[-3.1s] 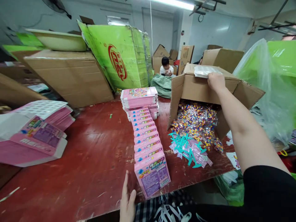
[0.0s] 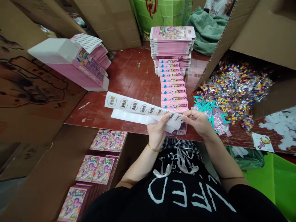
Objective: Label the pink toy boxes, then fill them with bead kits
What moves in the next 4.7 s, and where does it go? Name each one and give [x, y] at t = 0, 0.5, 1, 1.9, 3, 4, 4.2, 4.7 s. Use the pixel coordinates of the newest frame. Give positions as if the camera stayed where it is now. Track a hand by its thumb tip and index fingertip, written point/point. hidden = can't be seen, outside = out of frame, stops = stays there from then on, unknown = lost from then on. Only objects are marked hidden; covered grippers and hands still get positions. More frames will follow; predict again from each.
white sticker sheet: [143, 110] [145, 112] [148, 119] [153, 119] [143, 115] [142, 114] [142, 114] [146, 116]
left hand: [168, 114]/[162, 111] [167, 113]/[161, 111] [170, 121]/[166, 119] [170, 121]/[168, 119] [162, 117]/[155, 110] [156, 115]/[151, 111] [156, 115]/[150, 111] [159, 117]/[156, 113]
right hand: [182, 118]/[183, 119] [186, 116]/[186, 114] [183, 108]/[189, 93] [173, 103]/[175, 101] [171, 121]/[173, 105] [173, 88]/[175, 88] [173, 91]/[174, 88] [159, 120]/[166, 121]

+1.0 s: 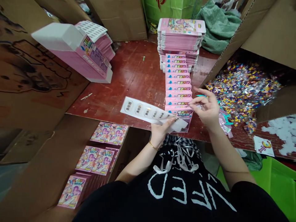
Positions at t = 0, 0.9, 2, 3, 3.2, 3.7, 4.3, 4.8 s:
white sticker sheet: [153, 113] [157, 115] [148, 109] [147, 108] [147, 109] [151, 110] [155, 115] [156, 116]
left hand: [175, 118]/[171, 115] [174, 118]/[172, 116] [168, 112]/[159, 106] [161, 111]/[155, 106] [161, 111]/[155, 107] [164, 113]/[161, 109] [160, 109]/[154, 106] [159, 108]/[153, 104]
right hand: [190, 105]/[196, 90] [178, 100]/[180, 98] [177, 117]/[180, 101] [179, 84]/[181, 85] [178, 87]/[179, 84] [164, 116]/[170, 118] [173, 116]/[171, 115] [169, 116]/[164, 112]

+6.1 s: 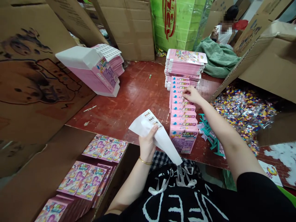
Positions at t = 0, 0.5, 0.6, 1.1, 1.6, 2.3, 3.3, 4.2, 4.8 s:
white sticker sheet: [154, 133] [161, 136] [166, 140] [185, 160] [181, 156] [181, 161] [161, 153] [159, 154] [173, 151]
left hand: [157, 125]/[151, 121] [162, 134]/[156, 125] [168, 144]/[150, 122] [173, 144]/[169, 147] [173, 141]/[173, 142] [176, 139]/[171, 146] [145, 129]/[146, 135] [144, 130]/[145, 135] [163, 136]/[164, 141]
right hand: [184, 95]/[183, 94] [168, 139]/[174, 142] [175, 139]/[180, 144] [185, 144]/[188, 151] [187, 151]/[186, 137] [185, 146]/[187, 135] [180, 91]/[178, 82] [182, 85]/[183, 73] [168, 135]/[167, 133]

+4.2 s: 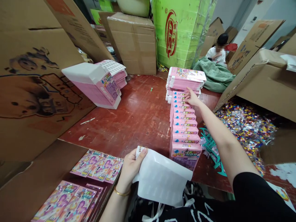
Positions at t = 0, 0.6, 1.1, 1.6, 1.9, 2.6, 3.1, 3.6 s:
white sticker sheet: [162, 178] [180, 178] [183, 178] [142, 155] [144, 146] [145, 144] stops
left hand: [146, 148]/[146, 154] [168, 159]/[169, 163] [176, 170]/[175, 166] [130, 142]/[133, 147] [125, 148]/[127, 153] stops
right hand: [184, 100]/[184, 88] [174, 158]/[173, 156] [173, 150]/[170, 137] [188, 91]/[188, 85] [189, 97]/[187, 84] [187, 94]/[187, 81] [182, 96]/[179, 86] [184, 90]/[183, 91]

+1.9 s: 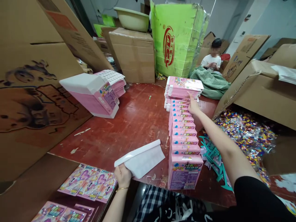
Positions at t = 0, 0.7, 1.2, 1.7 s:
right hand: [188, 105]/[186, 92] [186, 102]/[185, 90] [180, 105]/[178, 95] [182, 98]/[182, 99]

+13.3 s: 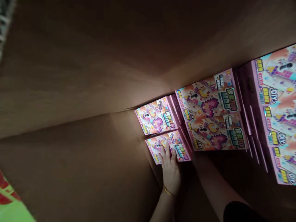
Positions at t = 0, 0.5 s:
left hand: [171, 160]/[173, 146] [169, 151]/[169, 138]

